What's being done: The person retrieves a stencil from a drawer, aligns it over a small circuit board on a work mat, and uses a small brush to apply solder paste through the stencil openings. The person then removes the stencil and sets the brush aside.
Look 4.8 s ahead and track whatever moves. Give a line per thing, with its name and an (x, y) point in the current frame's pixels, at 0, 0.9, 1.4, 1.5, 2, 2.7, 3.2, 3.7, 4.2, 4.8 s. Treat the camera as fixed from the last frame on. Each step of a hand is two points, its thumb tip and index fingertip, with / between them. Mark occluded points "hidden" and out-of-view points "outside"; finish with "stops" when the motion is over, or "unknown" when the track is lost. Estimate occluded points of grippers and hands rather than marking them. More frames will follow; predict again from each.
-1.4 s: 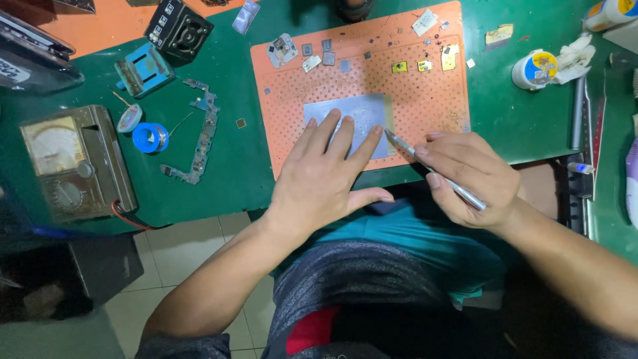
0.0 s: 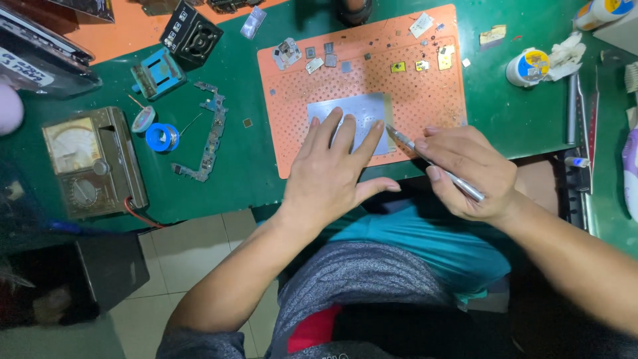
silver craft knife: (437, 166) (449, 164) (533, 131) (533, 114) (527, 101) (524, 123) stops
crumpled white tissue: (565, 56) (565, 56) (565, 56) (565, 56) (565, 56) (563, 59) (381, 139) (369, 123) (374, 131) (548, 77)
left hand: (401, 190)/(377, 123) (387, 194)/(376, 138) (401, 209)/(390, 145) (399, 201)/(390, 141) (365, 162)/(343, 173) (349, 145)/(346, 126) (348, 151)/(332, 122) (336, 142)/(318, 107) (348, 145)/(318, 106) (339, 147)/(350, 132)
right hand: (433, 167)/(421, 151) (447, 168)/(434, 148) (520, 175)/(517, 146) (526, 151)/(525, 131) (525, 136)/(526, 119) (562, 67)/(568, 55) (385, 143)/(379, 133) (361, 131)/(360, 125) (364, 135)/(365, 135) (552, 90)/(570, 55)

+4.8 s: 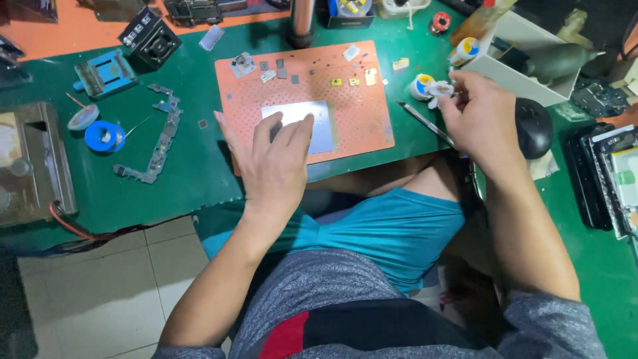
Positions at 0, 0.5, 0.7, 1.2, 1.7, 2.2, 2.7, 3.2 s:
silver craft knife: (430, 125) (430, 125) (456, 140) (487, 132) (496, 118) (540, 104) hidden hidden
crumpled white tissue: (441, 93) (447, 79) stops
reddish metal tweezers: (472, 116) (472, 116) (473, 107) (558, 92) (608, 80) (562, 128) (486, 108) (475, 119)
left hand: (298, 135)/(307, 121) (424, 131)/(433, 129) (461, 126)/(451, 129) (499, 117)/(484, 120) (487, 99)/(476, 102) (443, 159)/(397, 174) (235, 165)/(230, 190) (230, 165)/(232, 186)
right hand: (445, 98)/(451, 75) (479, 121)/(489, 137) (479, 121)/(484, 128) (568, 100)/(570, 99) (609, 95)/(625, 92) (615, 127)/(596, 100) (495, 122)/(496, 109) (475, 135)/(484, 135)

